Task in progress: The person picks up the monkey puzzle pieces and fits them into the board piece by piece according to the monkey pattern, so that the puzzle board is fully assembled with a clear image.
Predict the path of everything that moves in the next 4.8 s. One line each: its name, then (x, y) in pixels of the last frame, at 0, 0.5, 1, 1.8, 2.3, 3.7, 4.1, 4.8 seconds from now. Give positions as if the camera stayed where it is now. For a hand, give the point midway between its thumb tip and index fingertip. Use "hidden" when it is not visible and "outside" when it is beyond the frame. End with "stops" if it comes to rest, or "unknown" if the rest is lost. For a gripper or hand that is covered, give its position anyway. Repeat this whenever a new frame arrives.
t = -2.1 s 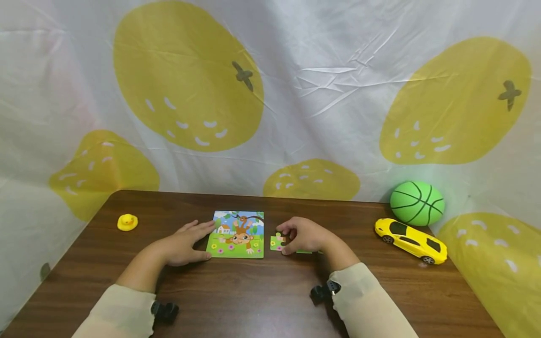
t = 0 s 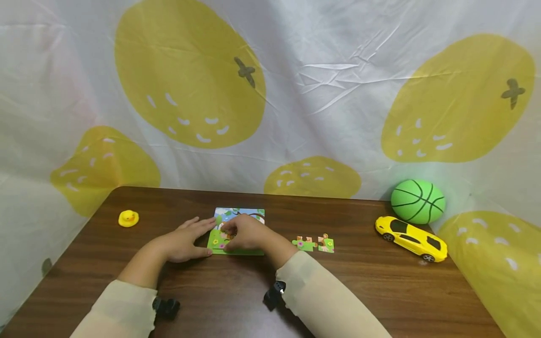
right hand: (228, 236) (228, 237) (227, 238) (225, 236) (227, 233) (306, 226) (306, 235) (305, 234)

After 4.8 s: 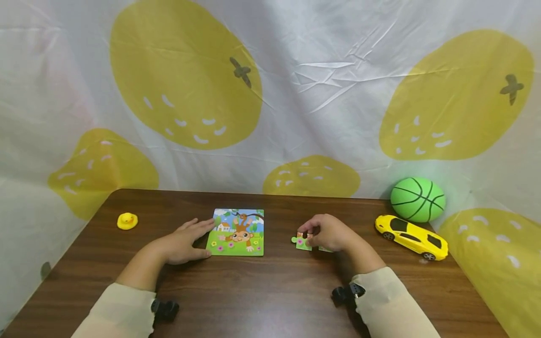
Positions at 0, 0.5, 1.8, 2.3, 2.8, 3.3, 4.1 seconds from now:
green edge puzzle piece with pink flower: (303, 241) (280, 237) (231, 241) (234, 244) stops
right hand: (304, 234) (282, 229) (239, 234) (241, 239) (240, 239) (240, 239) (274, 227)

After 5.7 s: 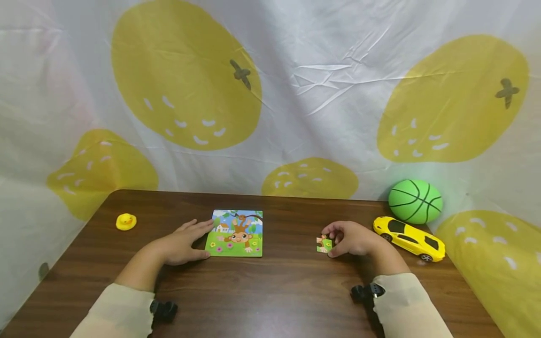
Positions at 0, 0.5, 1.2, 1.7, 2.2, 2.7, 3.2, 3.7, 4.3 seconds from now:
green corner puzzle piece with monkey paw: (325, 244) (325, 243) (283, 233) (260, 228) (253, 239) (253, 243) (253, 244) (252, 245) hidden
right hand: (325, 242) (326, 240) (287, 230) (265, 224) (259, 235) (257, 238) stops

